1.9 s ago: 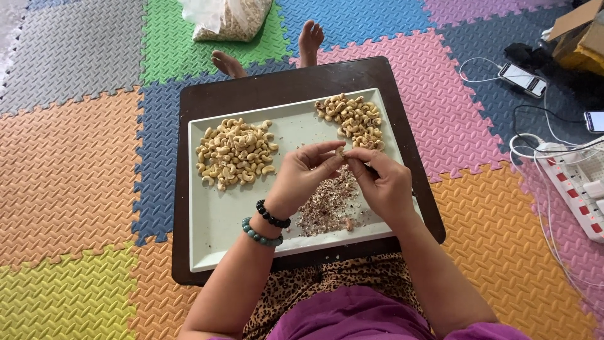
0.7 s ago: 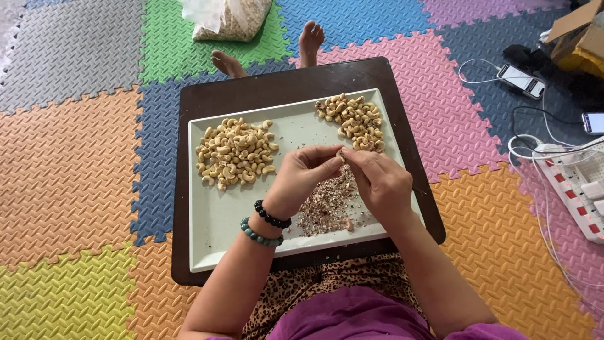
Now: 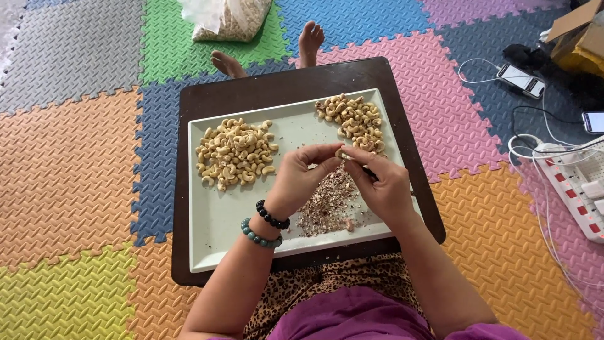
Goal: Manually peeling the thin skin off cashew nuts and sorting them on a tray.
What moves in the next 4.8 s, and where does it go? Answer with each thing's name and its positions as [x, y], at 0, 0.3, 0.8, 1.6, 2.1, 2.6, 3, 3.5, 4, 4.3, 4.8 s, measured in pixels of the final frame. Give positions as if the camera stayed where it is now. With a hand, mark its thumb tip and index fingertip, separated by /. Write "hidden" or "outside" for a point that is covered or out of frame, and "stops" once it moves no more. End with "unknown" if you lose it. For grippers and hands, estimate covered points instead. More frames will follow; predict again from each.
left hand: [342, 160]/[342, 145] [342, 161]/[343, 148] [338, 156]/[335, 143] [331, 149]/[334, 142] [332, 150]/[333, 144] [333, 151]/[335, 145] [333, 153]/[336, 144] stops
right hand: [343, 161]/[343, 147] [349, 157]/[343, 150] [344, 160]/[342, 152] [349, 158]/[344, 149] [347, 160]/[341, 152] [348, 159]/[344, 152] [345, 160]/[344, 154] [347, 161]/[346, 152] [345, 162]/[341, 154] [347, 160]/[342, 152] [360, 154]/[356, 142]

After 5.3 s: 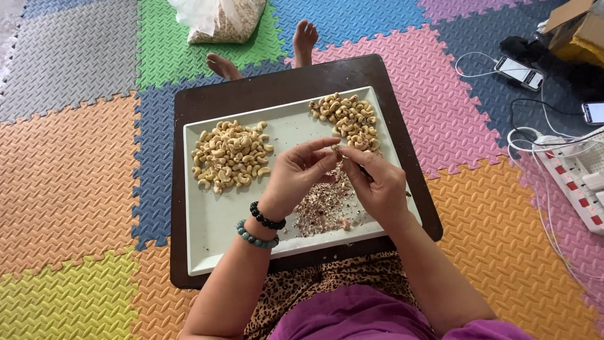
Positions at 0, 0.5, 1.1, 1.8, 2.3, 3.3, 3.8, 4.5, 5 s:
left hand: [335, 158]/[336, 140] [336, 161]/[334, 145] [333, 160]/[337, 156] [331, 161]/[335, 150] [329, 163]/[335, 158] [334, 166]/[336, 152] [334, 168]/[336, 160] [327, 148]/[328, 142] [337, 161]/[333, 155]

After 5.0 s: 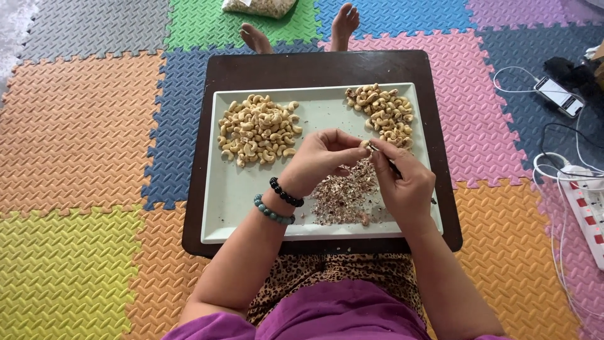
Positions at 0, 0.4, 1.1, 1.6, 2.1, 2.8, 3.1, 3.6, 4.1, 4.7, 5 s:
small black-handled peeling knife: [394, 168] [391, 170] [391, 170] [397, 166] [418, 144] [403, 152] [400, 158] [400, 161] [405, 160] [406, 159] [390, 168]
cashew nut: hidden hidden hidden hidden hidden hidden [373, 145] [378, 149] [364, 138] [361, 138] [366, 144]
left hand: [365, 152]/[359, 146] [364, 154]/[358, 149] [365, 155]/[358, 149] [367, 154]/[361, 149] [273, 107]/[270, 97] [354, 148]/[360, 142] [363, 150]/[368, 136] [369, 151]/[373, 144] [360, 139]/[364, 129] [355, 141]/[365, 129] [339, 132]/[352, 125]
right hand: [375, 151]/[372, 139] [374, 153]/[372, 144] [374, 150]/[371, 143] [380, 149]/[376, 141] [404, 141]/[424, 114] [394, 150]/[407, 113] [375, 153]/[398, 117] [372, 156]/[406, 115] [374, 151]/[409, 112] [380, 152]/[412, 113] [365, 166]/[375, 134]

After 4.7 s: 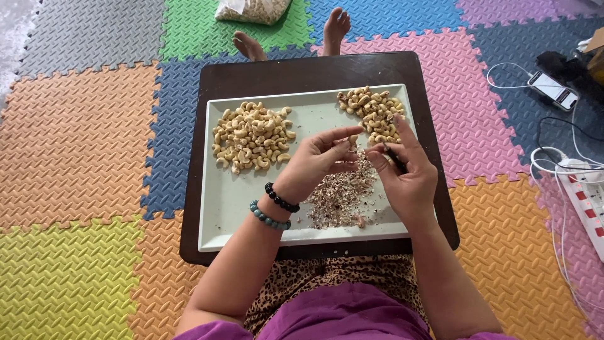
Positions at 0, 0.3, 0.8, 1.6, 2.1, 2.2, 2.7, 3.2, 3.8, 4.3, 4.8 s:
small black-handled peeling knife: [396, 161] [382, 169] [398, 161] [386, 169] stops
cashew nut: [353, 141] [358, 147] [365, 156] [359, 144] [359, 148] [359, 148] [359, 148] [360, 148] [356, 149] stops
left hand: [347, 144]/[356, 131] [331, 135]/[345, 129] [362, 159]/[363, 154] [352, 145]/[354, 140] [359, 151]/[356, 142] [358, 151]/[356, 142] [356, 153]/[355, 145] [357, 153]/[355, 145] [355, 154]/[353, 139] stops
right hand: [371, 154]/[400, 115] [357, 169]/[366, 136] [368, 157]/[397, 118] [366, 156]/[365, 140] [363, 156]/[362, 143] [364, 157]/[364, 144] [365, 157]/[364, 145] [365, 156]/[363, 146] [359, 154]/[357, 148] stops

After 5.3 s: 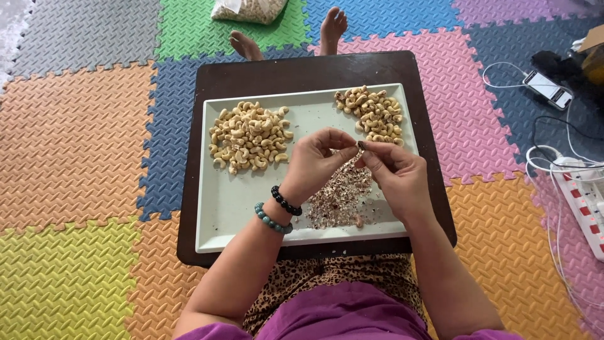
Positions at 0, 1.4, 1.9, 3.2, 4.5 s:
left hand: [357, 148]/[353, 137] [355, 147]/[352, 140] [347, 140]/[350, 135] [352, 145]/[352, 141] [336, 139]/[347, 130]

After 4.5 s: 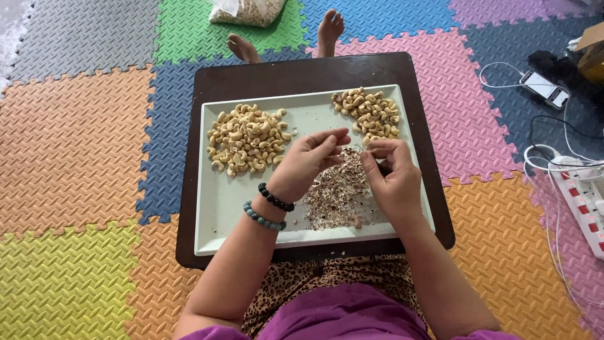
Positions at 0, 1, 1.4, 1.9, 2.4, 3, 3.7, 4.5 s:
left hand: [334, 139]/[345, 131] [344, 141]/[351, 138] [348, 147]/[353, 136] [351, 149]/[351, 138] [353, 151]/[351, 143] [355, 152]/[357, 136] [353, 153]/[355, 143] [342, 139]/[354, 133]
right hand: [363, 151]/[371, 142] [360, 155]/[354, 143] [364, 155]/[364, 143] stops

